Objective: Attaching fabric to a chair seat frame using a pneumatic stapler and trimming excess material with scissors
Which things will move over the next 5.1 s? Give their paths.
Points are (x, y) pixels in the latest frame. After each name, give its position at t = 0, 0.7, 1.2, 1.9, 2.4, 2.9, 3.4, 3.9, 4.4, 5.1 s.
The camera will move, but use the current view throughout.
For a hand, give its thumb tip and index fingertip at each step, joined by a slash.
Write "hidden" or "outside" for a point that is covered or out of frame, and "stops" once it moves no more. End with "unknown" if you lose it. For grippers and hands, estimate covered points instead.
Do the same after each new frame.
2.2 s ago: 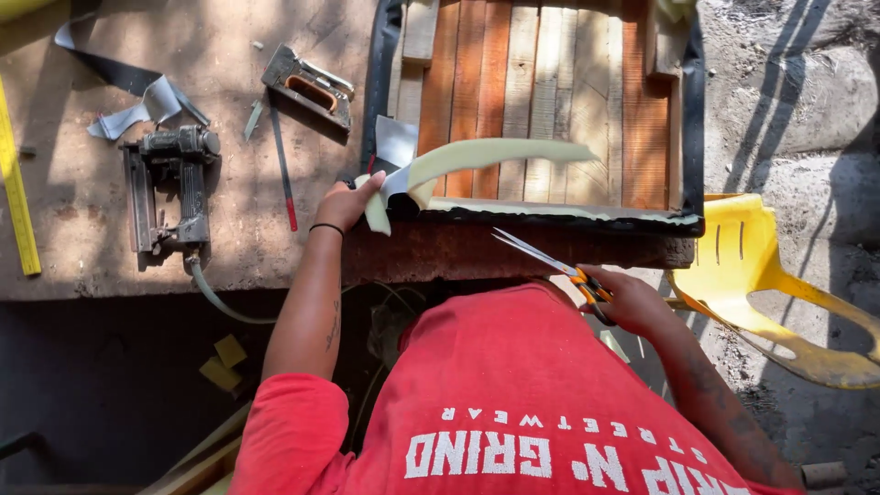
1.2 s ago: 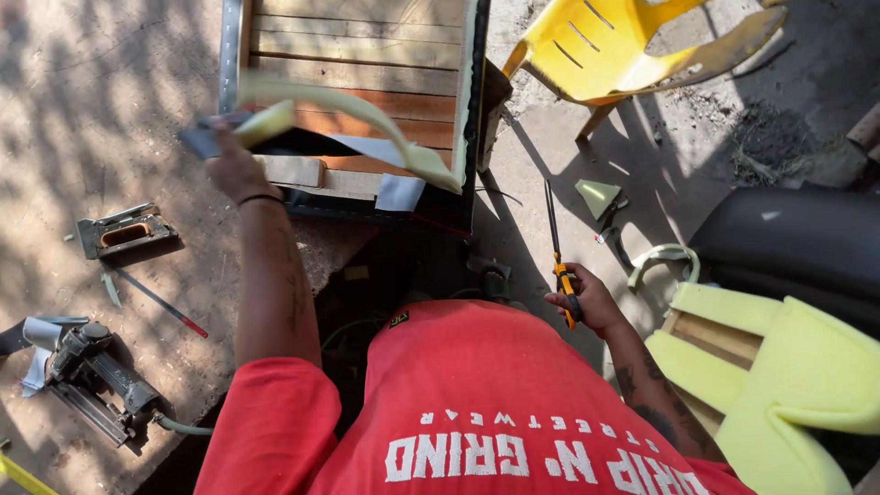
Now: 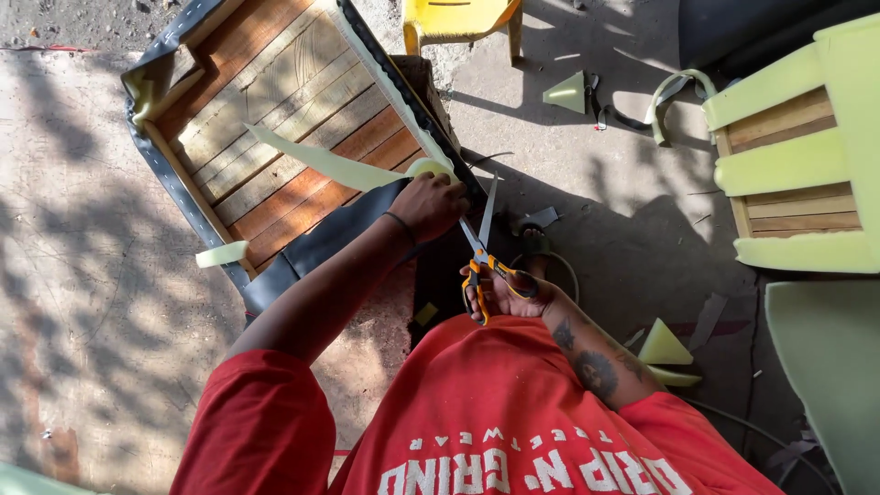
orange and black scissors: (481, 258) (477, 230) (479, 240) (475, 223) (496, 242) (545, 169) (517, 140) (557, 135) (539, 152) (490, 186)
long foam and black vinyl offcut: (371, 186) (383, 186) (381, 185) (377, 190) (339, 227) outside hidden hidden hidden hidden
left hand: (455, 205)/(455, 209) (461, 202)/(455, 210) (460, 202)/(454, 210) (456, 202)/(458, 206) (389, 230)/(389, 227) (422, 419)/(420, 412) (453, 195)/(439, 192) (369, 158)/(377, 164) (458, 220)/(450, 210) (452, 218)/(453, 220)
right hand: (509, 274)/(461, 275) (514, 236)/(453, 251) (492, 259)/(468, 259) (488, 242)/(470, 249) (506, 268)/(502, 264) (563, 206)/(543, 157) (554, 156)/(511, 128) (573, 169)/(552, 132) (572, 170)/(535, 134) (520, 176)/(481, 175)

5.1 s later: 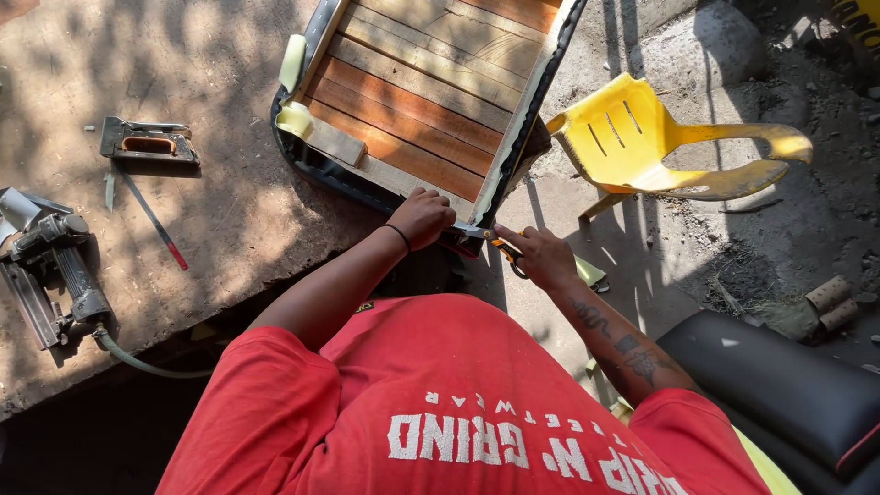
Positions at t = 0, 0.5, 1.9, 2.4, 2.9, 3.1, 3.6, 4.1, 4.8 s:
orange and black scissors: (491, 237) (471, 241) (404, 222) (365, 197) (428, 264) (428, 263) (400, 241) (445, 283) (413, 289)
thin black vinyl strip: hidden hidden (411, 167) (394, 157) (376, 137) (382, 206) (374, 215) (405, 220) (427, 256)
left hand: (447, 223)/(446, 225) (453, 219)/(454, 223) (411, 185)/(402, 183) (398, 168)/(396, 169) (375, 145)/(384, 132) (355, 228)/(383, 196) (362, 216)/(369, 209) (396, 222)/(401, 213) (427, 256)/(426, 249)
right hand: (512, 256)/(495, 225) (489, 265)/(474, 229) (410, 234)/(404, 204) (415, 230)/(414, 210) (444, 298)/(442, 257) (437, 304)/(442, 257) (413, 279)/(410, 229) (453, 327)/(455, 281) (421, 294)/(425, 292)

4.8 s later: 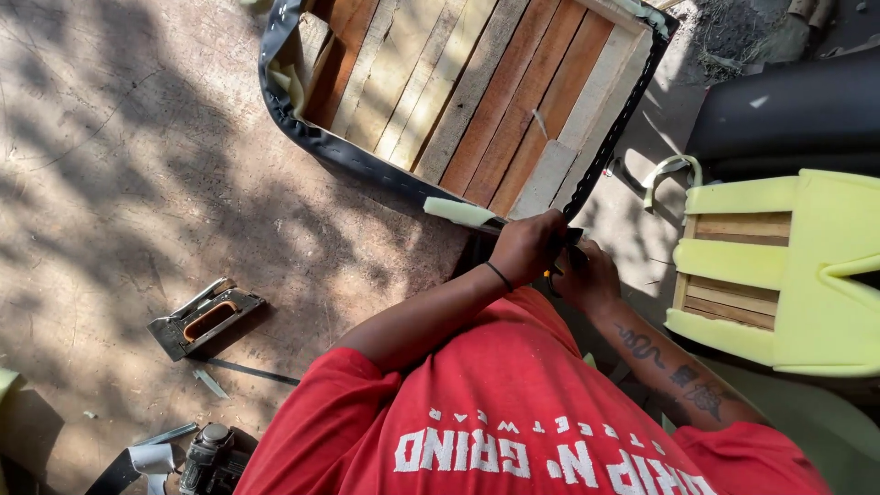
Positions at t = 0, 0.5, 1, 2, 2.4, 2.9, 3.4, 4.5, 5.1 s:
black padded chair seat with wooden slat base: (465, 96) (465, 96) (465, 96) (480, 67) (415, 56) (361, 13) (361, 17) (337, 59) (332, 61)
orange and black scissors: (550, 272) (431, 198) (395, 169) (640, 91) outside outside (487, 87) (451, 173) (443, 186)
thin black vinyl strip: (567, 241) (632, 263) (657, 244) hidden hidden hidden hidden hidden hidden
long grey-backed vinyl strip with foam bits: hidden hidden hidden (405, 137) (405, 137) (418, 121) (195, 144) (175, 195) (165, 196)
left hand: (567, 240)/(562, 235) (618, 266)/(618, 252) (619, 251)/(623, 229) (389, 210)/(367, 169) (444, 201)/(400, 190) (379, 172)/(373, 150) (419, 209)/(392, 192) (387, 191)/(388, 176) (383, 194)/(383, 179)
right hand: (561, 271)/(564, 267) (460, 229)/(442, 184) (432, 202)/(411, 164) (604, 101)/(629, 103) outside outside (517, 103)/(486, 70) (478, 182)/(451, 160) (476, 190)/(448, 172)

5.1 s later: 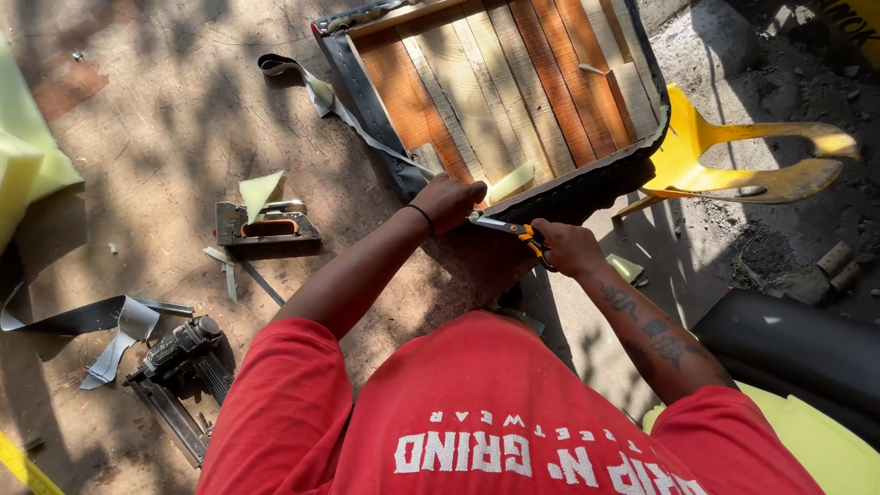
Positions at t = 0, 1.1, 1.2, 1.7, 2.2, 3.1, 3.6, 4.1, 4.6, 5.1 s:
black padded chair seat with wooden slat base: (502, 94) (530, 107) stops
orange and black scissors: (523, 231) (488, 237) (502, 238) (587, 280) (545, 268) (428, 203) (443, 186) (407, 173) (491, 199) (328, 294)
long grey-backed vinyl strip with foam bits: (337, 110) (338, 113) (343, 111) (349, 122) (400, 199) (478, 219) (506, 203) (510, 219) (78, 268) (66, 285)
left hand: (471, 211)/(480, 199) (481, 186)/(476, 183) (469, 191)/(467, 180) (471, 227)/(461, 214) (535, 256)/(525, 248) (575, 248)/(566, 241) (541, 200)/(527, 174) (496, 207)/(478, 174) (198, 283)/(196, 287) (339, 291)/(321, 300)
right hand: (548, 249)/(533, 222) (505, 260)/(492, 222) (520, 265)/(508, 228) (580, 316)/(598, 274) (565, 299)/(553, 257) (475, 263)/(474, 241) (447, 232)/(448, 187) (427, 192)/(431, 166) (498, 237)/(500, 202) (551, 178)/(543, 162)

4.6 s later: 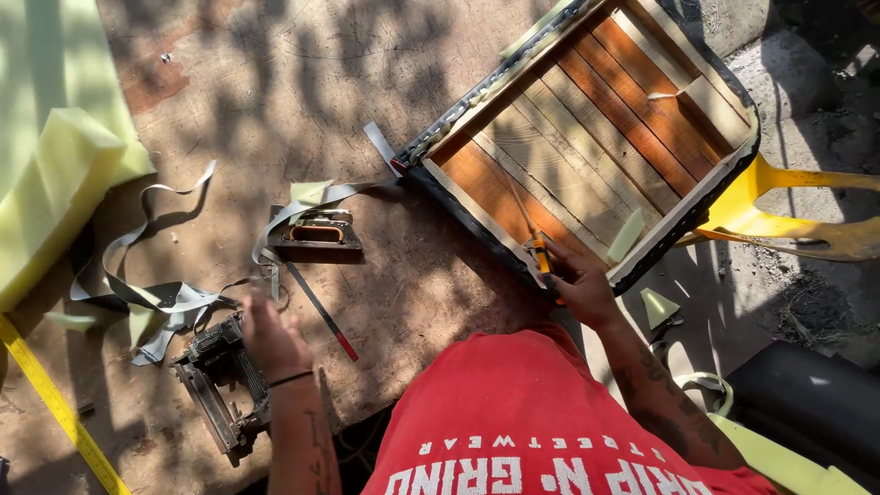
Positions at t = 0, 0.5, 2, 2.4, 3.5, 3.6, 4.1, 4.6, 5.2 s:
black padded chair seat with wooden slat base: (584, 144) (584, 144) outside outside (549, 146) stops
orange and black scissors: (536, 241) (346, 314) hidden hidden (394, 265) stops
long grey-backed vinyl strip with foam bits: (137, 254) (119, 267) stops
left hand: (246, 292)/(242, 291) (373, 306)/(354, 312) (340, 47)/(343, 42) (333, 30)/(361, 51) (548, 61)/(528, 40) (540, 48)/(518, 38) (540, 34)/(534, 41) stops
right hand: (538, 276)/(544, 240) (599, 222)/(592, 205) outside outside (553, 41)/(542, 28) (544, 33)/(539, 31) (551, 33)/(549, 31) (550, 31)/(546, 34) (554, 26)/(552, 30)

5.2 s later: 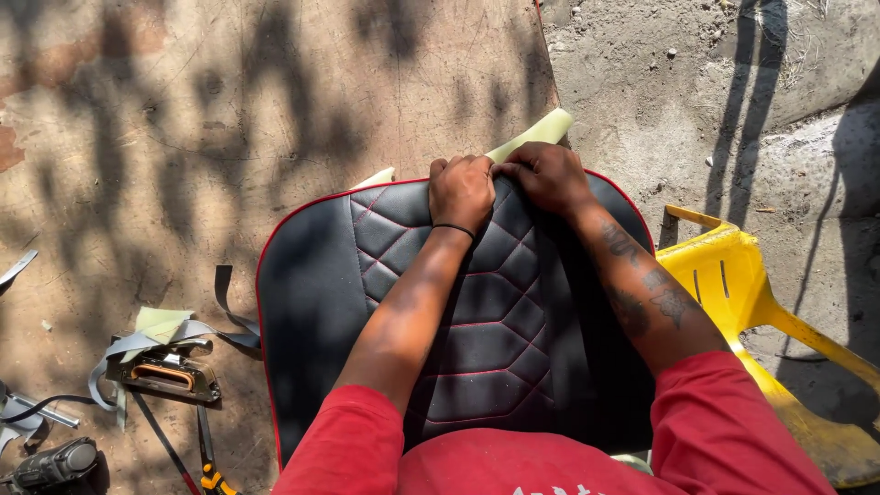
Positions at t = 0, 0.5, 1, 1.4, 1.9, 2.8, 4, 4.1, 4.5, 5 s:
black padded chair seat with wooden slat base: (457, 316) (457, 316) (457, 316) (457, 316) (457, 316) (457, 316) (458, 314) (462, 313) (458, 308) (471, 341)
left hand: (493, 163)/(489, 168) (505, 166)/(507, 165) (509, 163)/(499, 167) (523, 162)/(512, 171) (517, 162)/(512, 165) (518, 161)/(504, 162) (319, 282)/(278, 263) (314, 318)/(270, 303) (297, 397)/(271, 388) (267, 355)/(277, 353)
right hand: (501, 165)/(502, 164) (516, 169)/(514, 163) (531, 167)/(527, 161) (542, 161)/(539, 162) (546, 163)/(543, 160) (524, 161)/(523, 157) (656, 290)/(646, 287) (657, 324)/(656, 310) (661, 337)/(640, 337) (699, 318)/(653, 324)

